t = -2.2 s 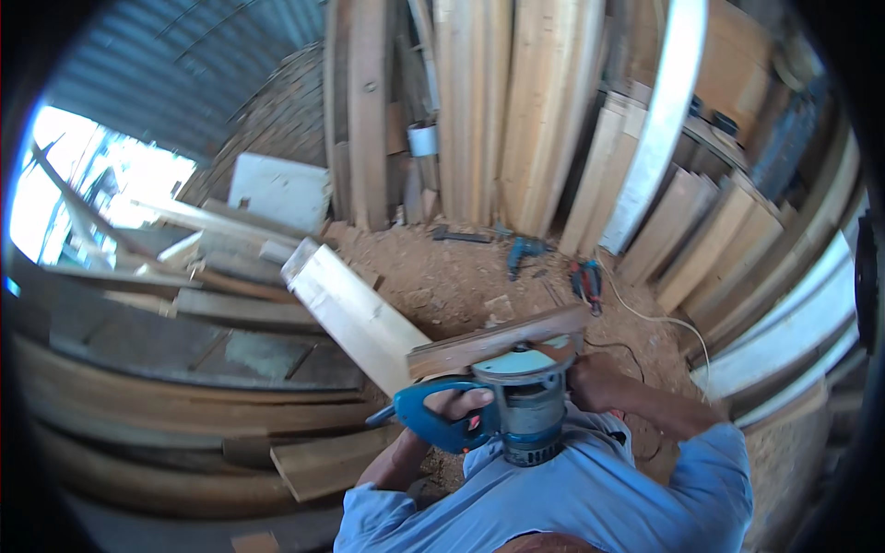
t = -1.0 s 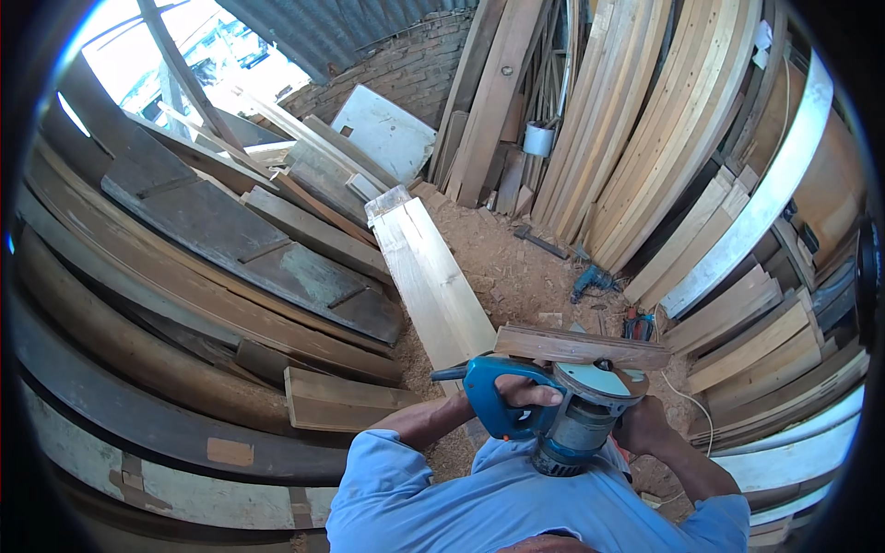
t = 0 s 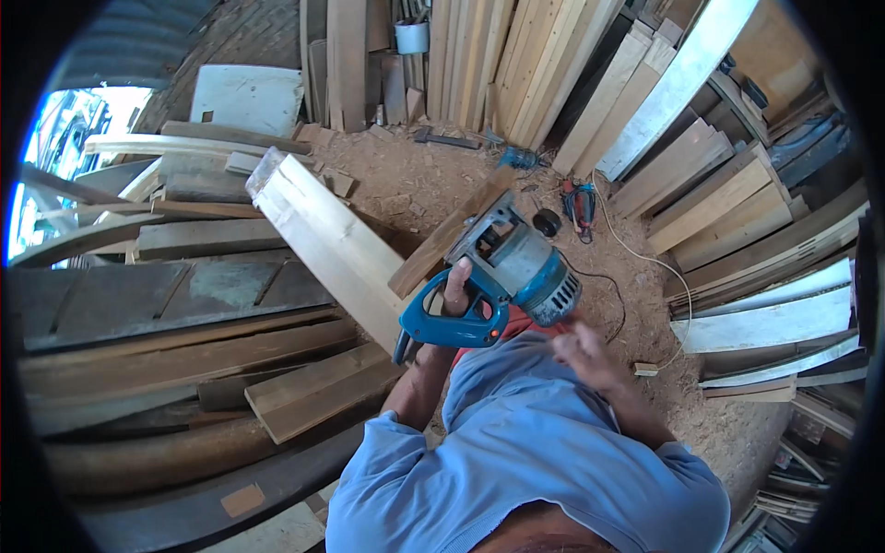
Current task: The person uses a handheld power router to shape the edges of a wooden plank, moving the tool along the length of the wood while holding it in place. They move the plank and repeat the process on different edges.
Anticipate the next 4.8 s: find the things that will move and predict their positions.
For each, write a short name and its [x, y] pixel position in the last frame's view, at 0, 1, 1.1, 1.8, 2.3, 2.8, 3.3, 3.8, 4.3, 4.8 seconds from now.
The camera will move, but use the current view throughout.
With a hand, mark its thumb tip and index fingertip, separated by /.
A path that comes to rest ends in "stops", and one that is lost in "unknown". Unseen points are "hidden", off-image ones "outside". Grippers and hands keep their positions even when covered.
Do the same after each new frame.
blue power router: [501, 270] [542, 193] [531, 193] [357, 125] [299, 140] [302, 155] [293, 150] [286, 144] [282, 140] [277, 138]
wide pale wooden plank: [343, 252] [343, 252] [343, 252] [331, 244] [327, 239] stops
left hand: [467, 251]/[495, 241] [471, 238]/[465, 238] [390, 243]/[363, 244] [347, 249]/[317, 266] [350, 245]/[321, 260] [351, 237]/[323, 254] [349, 235]/[323, 253] unknown
right hand: [554, 349]/[551, 334] [540, 197]/[542, 197] [532, 199]/[535, 197] [381, 139]/[380, 133] [325, 172]/[323, 162] [324, 200]/[323, 186] [320, 192]/[317, 179] [313, 182]/[310, 170] [307, 173]/[303, 162] [299, 167]/[295, 155]

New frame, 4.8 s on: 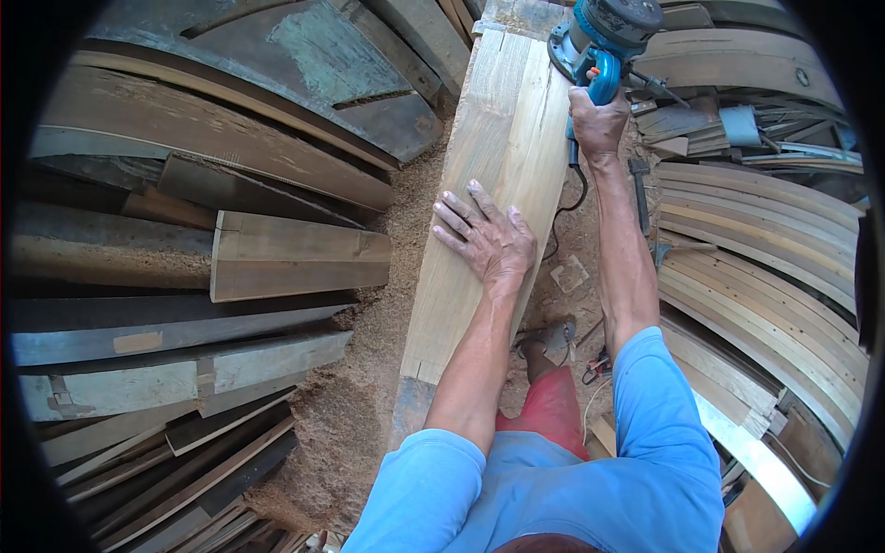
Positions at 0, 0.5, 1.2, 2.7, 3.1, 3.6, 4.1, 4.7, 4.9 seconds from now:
blue power router: [607, 33] [605, 125] [602, 128] [563, 251] [568, 229] [590, 173] [599, 125] [600, 80] [596, 67]
wide pale wooden plank: [495, 187] [494, 189] [490, 189] [497, 212] [487, 212] [488, 213] [488, 210] stops
left hand: [512, 210]/[468, 184] [506, 212]/[465, 187] [511, 218]/[472, 186] [460, 231]/[431, 204] [446, 258]/[415, 244] stops
right hand: [576, 86]/[590, 71] [559, 209]/[575, 193] [546, 206]/[565, 189] [514, 330]/[532, 312] [509, 308]/[527, 293] [528, 257]/[545, 241] [545, 203]/[560, 188] [560, 141]/[574, 122] [568, 102]/[579, 85]

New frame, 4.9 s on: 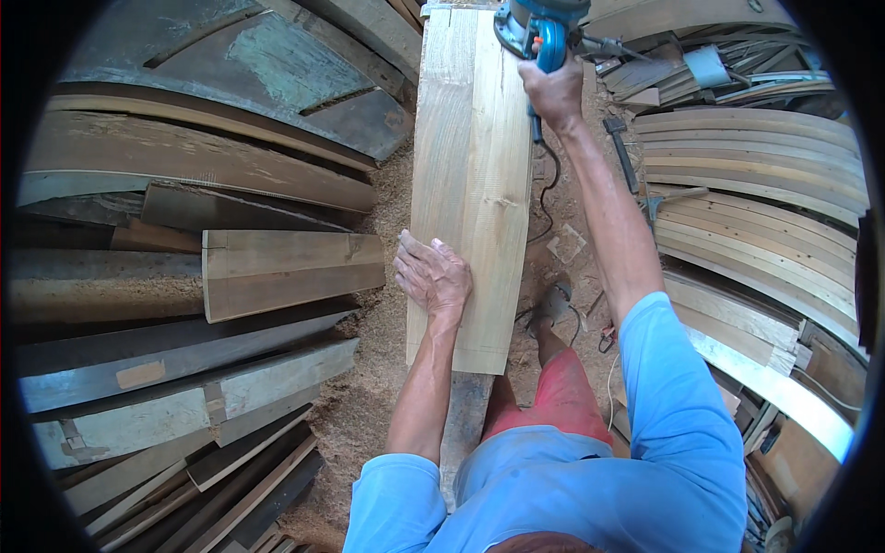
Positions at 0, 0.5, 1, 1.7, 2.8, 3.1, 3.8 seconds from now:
blue power router: [545, 22] [550, 53] [534, 301] [561, 189] [548, 54] [547, 142] [528, 337]
wide pale wooden plank: [472, 177] [468, 181] [470, 178] [468, 187] [469, 193] [459, 195] [470, 194]
left hand: [437, 245]/[401, 234] [432, 242]/[400, 233] [432, 233]/[401, 226] [436, 234]/[405, 227] [431, 240]/[401, 233] [429, 231]/[406, 226] [419, 290]/[410, 270]
right hand: [524, 61]/[532, 43] [524, 122]/[536, 104] [499, 373]/[512, 359] [510, 282]/[524, 266] [526, 74]/[537, 55] [514, 230]/[526, 205] [488, 404]/[501, 390]

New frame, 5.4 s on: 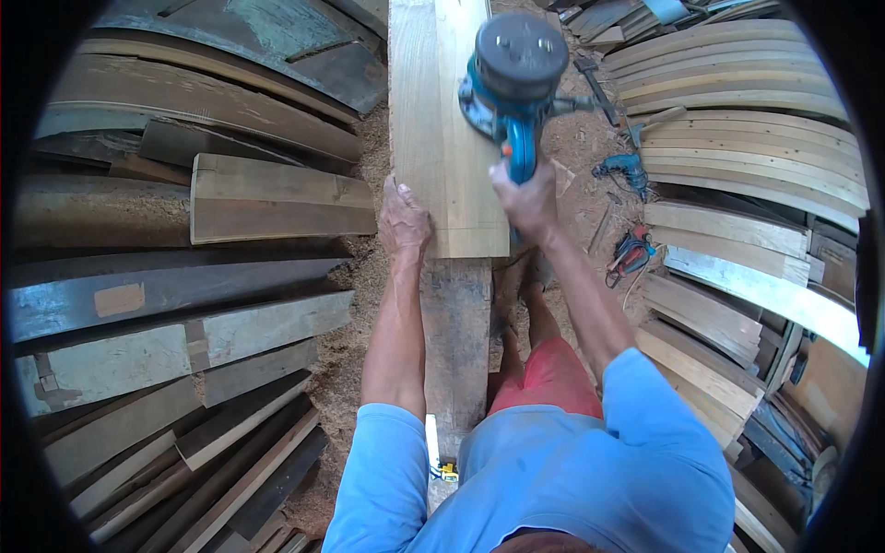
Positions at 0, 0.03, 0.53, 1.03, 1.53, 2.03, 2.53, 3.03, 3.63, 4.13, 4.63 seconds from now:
blue power router: [516, 79] [521, 93] [526, 257] [525, 174] [508, 43] [522, 232] [520, 265] [519, 211] [518, 120] [506, 47] [516, 209]
right hand: [495, 165]/[505, 144] [498, 188]/[509, 167] [495, 337]/[506, 320] [494, 267]/[506, 253] [489, 98]/[500, 79] [497, 322]/[508, 304] [489, 344]/[503, 322] [490, 303]/[501, 283] [492, 218]/[503, 189] [485, 95]/[498, 75] [491, 305]/[501, 289]

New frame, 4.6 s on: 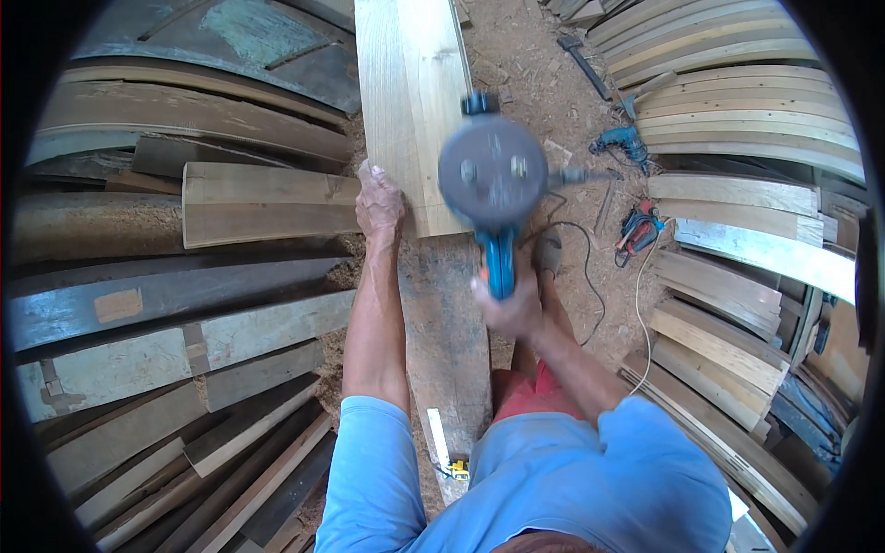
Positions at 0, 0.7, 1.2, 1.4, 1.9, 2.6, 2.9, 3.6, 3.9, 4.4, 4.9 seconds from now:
blue power router: [492, 180] [476, 95] outside outside outside [471, 78] [495, 245] [471, 62] outside outside outside
wide pale wooden plank: [415, 94] [407, 85] [410, 71] [414, 71] [413, 70] [409, 107] [412, 92] [408, 75] stops
left hand: [378, 168]/[368, 162] [383, 128]/[364, 137] [383, 110]/[362, 111] [388, 115]/[362, 114] [385, 114]/[361, 112] [380, 98]/[348, 99] [392, 122]/[352, 108] [385, 97]/[357, 81] [385, 84]/[357, 69] [386, 93]/[357, 75] [384, 91]/[353, 76]
right hand: [478, 285]/[486, 265] [464, 197]/[473, 162] [439, 42]/[447, 26] outside outside [462, 176]/[469, 152] [481, 324]/[489, 303] [457, 157]/[466, 125] [442, 58]/[448, 39] outside outside

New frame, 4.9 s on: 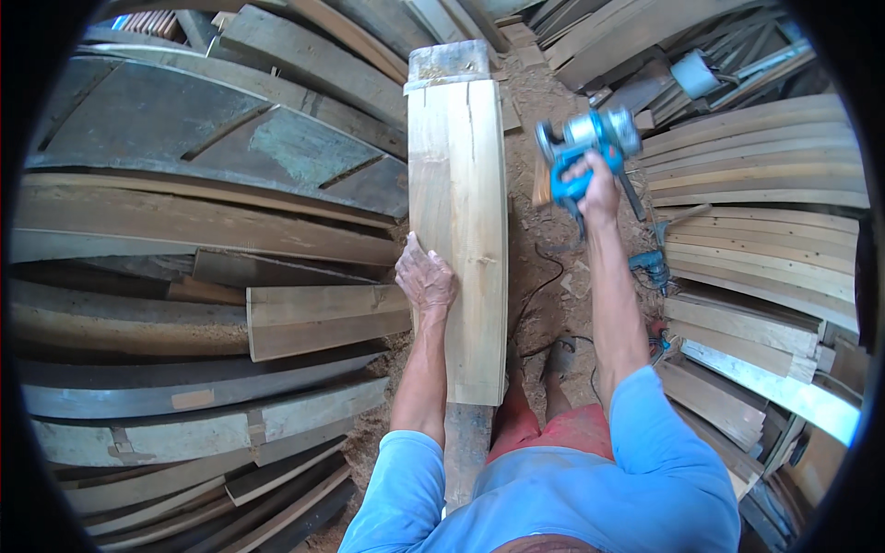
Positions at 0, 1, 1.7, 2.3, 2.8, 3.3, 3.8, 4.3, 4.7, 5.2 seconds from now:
blue power router: [586, 149] [625, 375] [637, 361] [634, 364] [622, 359] [614, 356] [609, 347] [600, 344] [607, 340] [604, 290]
wide pale wooden plank: [458, 235] [450, 255] [458, 333] [448, 338] [416, 345] [414, 337] [470, 312] [464, 295] [465, 294] [468, 240]
left hand: [435, 254]/[408, 234] [476, 293]/[446, 250] [413, 322]/[414, 310] [476, 338]/[420, 327] [422, 387]/[398, 339] [421, 367]/[393, 336] [513, 363]/[483, 320] [467, 341]/[405, 340] [493, 338]/[428, 322] [468, 238]/[415, 228]
right hand: [587, 151]/[585, 158] [632, 373]/[631, 378] [640, 359]/[639, 367] [643, 358]/[642, 365] [628, 353]/[629, 361] [621, 350]/[620, 358] [612, 350]/[615, 344] [601, 353]/[605, 344] [602, 350]/[606, 345] [600, 328]/[604, 310]

